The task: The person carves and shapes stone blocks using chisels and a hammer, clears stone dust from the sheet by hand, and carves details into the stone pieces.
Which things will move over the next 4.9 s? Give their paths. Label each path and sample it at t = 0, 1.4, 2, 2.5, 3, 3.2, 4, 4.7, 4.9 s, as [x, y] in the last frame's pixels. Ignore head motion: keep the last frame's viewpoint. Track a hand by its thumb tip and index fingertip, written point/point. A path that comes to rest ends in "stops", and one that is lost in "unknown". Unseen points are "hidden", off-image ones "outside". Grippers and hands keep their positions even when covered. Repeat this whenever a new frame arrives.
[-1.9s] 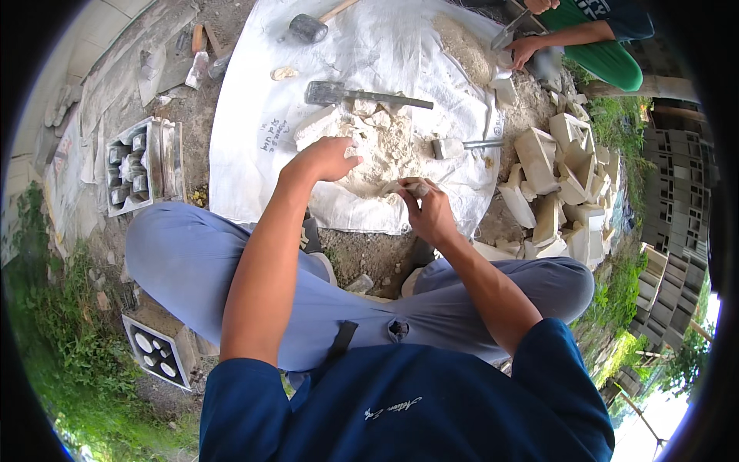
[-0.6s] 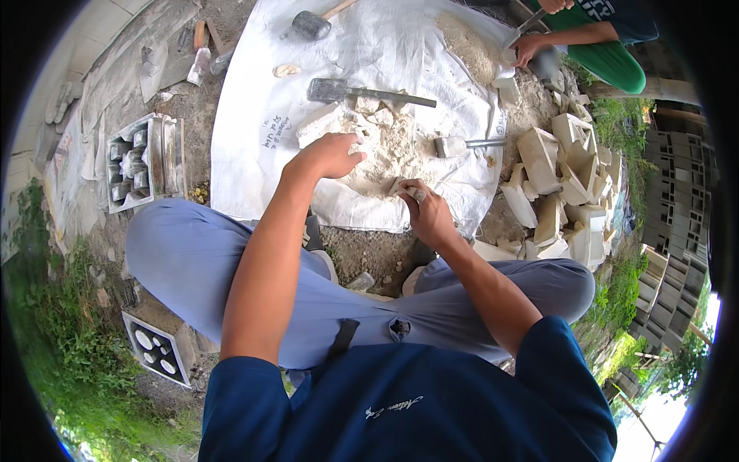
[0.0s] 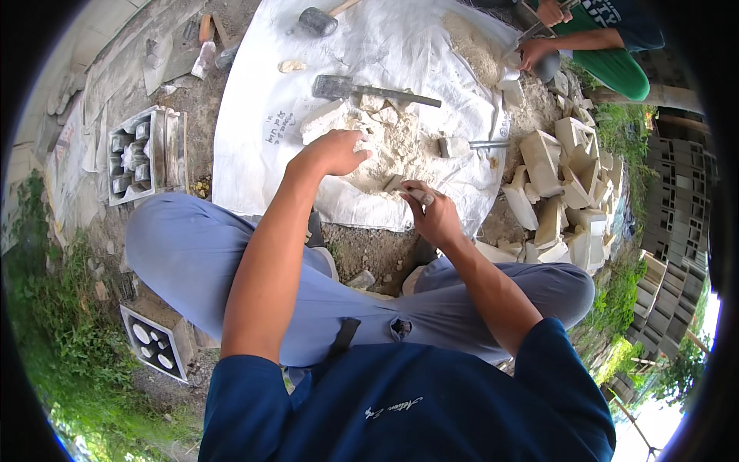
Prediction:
flat-bladed steel chisel: [410, 192] [407, 185] [407, 186] [406, 176] [394, 172] [400, 171] [409, 177] [416, 183] [408, 183]
left hand: [368, 152]/[359, 137] [360, 157]/[348, 143] [359, 157]/[346, 144] [360, 151]/[350, 138] [349, 154]/[337, 144] [353, 151]/[341, 140] [354, 155]/[347, 142] [359, 154]/[350, 141] [362, 152]/[353, 138]
right hand: [409, 194]/[410, 186] [400, 189]/[402, 183] [403, 187]/[404, 185] [400, 178]/[403, 175] [390, 173]/[393, 173] [399, 174]/[401, 174] [404, 179]/[408, 174] [410, 183]/[414, 180] [406, 190]/[409, 187]

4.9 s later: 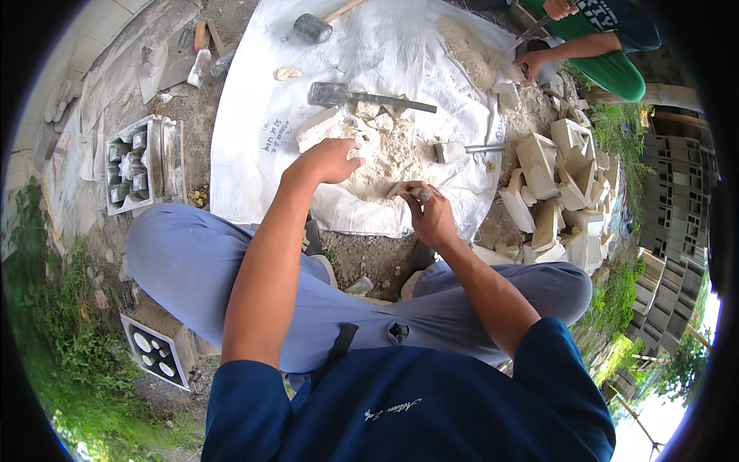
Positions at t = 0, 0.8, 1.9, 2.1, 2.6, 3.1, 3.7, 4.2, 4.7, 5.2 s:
flat-bladed steel chisel: [408, 191] [425, 196] [423, 208] [418, 201] [422, 197] [419, 193] [412, 193] [406, 193] [397, 186] [393, 186]
left hand: [362, 159]/[353, 146] [364, 166]/[355, 152] [373, 163]/[358, 149] [368, 164]/[354, 151] [371, 164]/[360, 149] [365, 165]/[355, 151] [362, 165]/[352, 149] [366, 161]/[356, 145] [347, 164]/[333, 154] [348, 162]/[333, 151]
right hand: [406, 197]/[409, 195] [421, 197]/[422, 195] [419, 208]/[421, 203] [415, 204]/[418, 199] [417, 198]/[419, 195] [414, 196]/[415, 189] [405, 197]/[407, 188] [401, 198]/[404, 190] [388, 190]/[392, 181] [387, 191]/[391, 185]

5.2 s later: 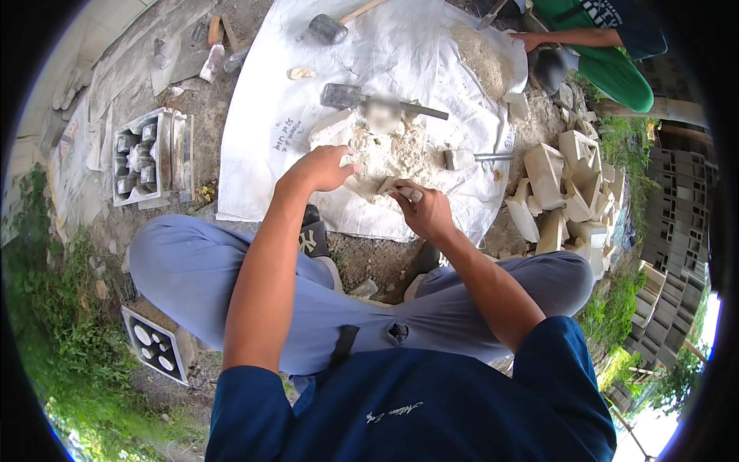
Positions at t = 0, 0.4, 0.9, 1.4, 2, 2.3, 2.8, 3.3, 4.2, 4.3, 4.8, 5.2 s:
flat-bladed steel chisel: [401, 191] [392, 187] [397, 182] [392, 178] [393, 175] [390, 172] [395, 173] [386, 172] [382, 168] [393, 175] [386, 180] [386, 183]
left hand: [356, 164]/[342, 153] [352, 165]/[340, 153] [356, 160]/[343, 149] [353, 161]/[342, 152] [352, 163]/[341, 150] [351, 165]/[340, 153] [356, 159]/[343, 147] [346, 164]/[337, 154] stops
right hand: [395, 195]/[399, 190] [388, 193]/[392, 185] [389, 186]/[393, 179] [386, 180]/[390, 176] [387, 180]/[390, 171] [390, 175]/[392, 169] [390, 175]/[392, 165] [381, 177]/[381, 167] [385, 173]/[384, 165] [387, 177]/[389, 172] [383, 185]/[386, 176] [381, 184]/[384, 176]

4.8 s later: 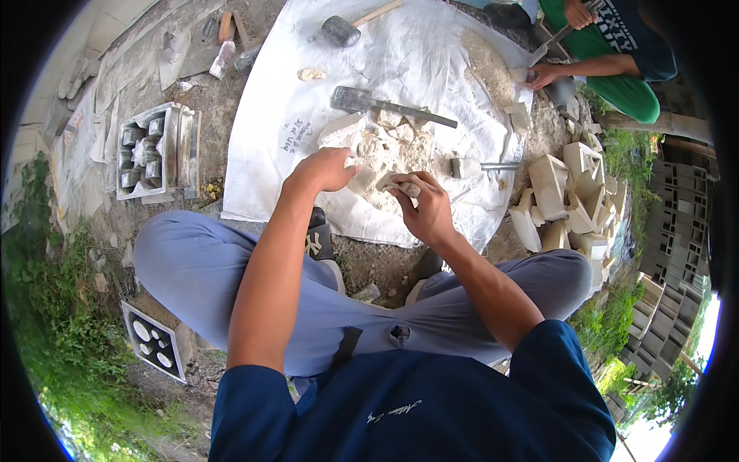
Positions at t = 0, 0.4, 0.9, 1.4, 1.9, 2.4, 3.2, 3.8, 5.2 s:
flat-bladed steel chisel: [398, 186] [399, 189] [392, 184] [398, 184] [394, 182] [399, 187] [419, 202] [429, 204] [420, 193]
right hand: [394, 191]/[399, 182] [394, 190]/[397, 182] [390, 188]/[394, 181] [395, 190]/[397, 179] [390, 188]/[394, 177] [397, 191]/[402, 182] [414, 206]/[417, 201] [427, 204]/[434, 201] [411, 161]/[419, 191]

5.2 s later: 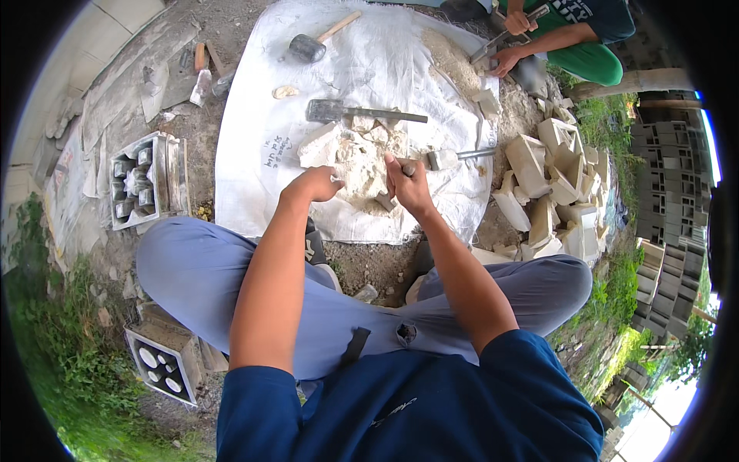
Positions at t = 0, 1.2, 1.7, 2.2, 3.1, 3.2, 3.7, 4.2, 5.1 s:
flat-bladed steel chisel: [397, 186] [398, 192] [389, 197] [393, 194] [381, 197] [389, 190] [378, 202] stops
left hand: [341, 184]/[335, 177] [338, 217]/[335, 203] [353, 237]/[361, 213] [348, 236]/[347, 211] [341, 229]/[341, 218] [343, 226]/[341, 215] [335, 224]/[341, 206] [330, 223]/[334, 218] [331, 223]/[335, 213]
right hand: [384, 157]/[396, 184] [399, 156]/[396, 186] [387, 162]/[386, 188] [396, 153]/[393, 188] [379, 159]/[382, 189] [388, 152]/[387, 186] [373, 165]/[376, 194] stops

